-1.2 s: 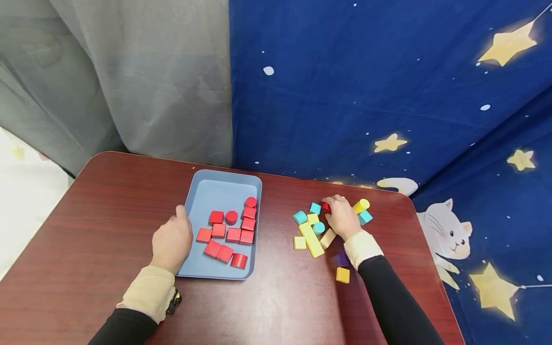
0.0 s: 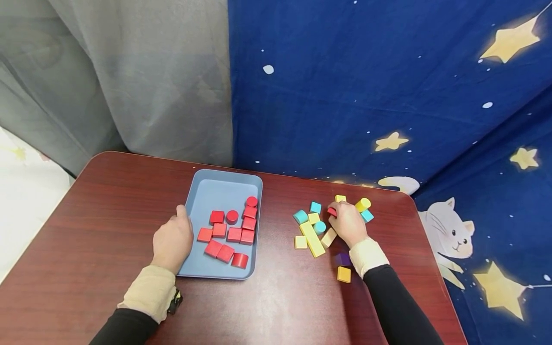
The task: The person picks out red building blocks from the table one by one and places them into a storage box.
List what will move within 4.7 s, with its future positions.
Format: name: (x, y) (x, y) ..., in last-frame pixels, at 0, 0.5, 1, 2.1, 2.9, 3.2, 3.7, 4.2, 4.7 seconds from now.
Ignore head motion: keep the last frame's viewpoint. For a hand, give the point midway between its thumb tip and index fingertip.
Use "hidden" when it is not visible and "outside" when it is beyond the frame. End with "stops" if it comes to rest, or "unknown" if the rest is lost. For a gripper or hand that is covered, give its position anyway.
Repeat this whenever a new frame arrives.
flat red square block: (332, 212) (317, 209) (284, 223) (222, 266) (213, 264) stops
right hand: (326, 214) (308, 211) (273, 224) (212, 268) (209, 267) (210, 266) (214, 269) (212, 262) (228, 252)

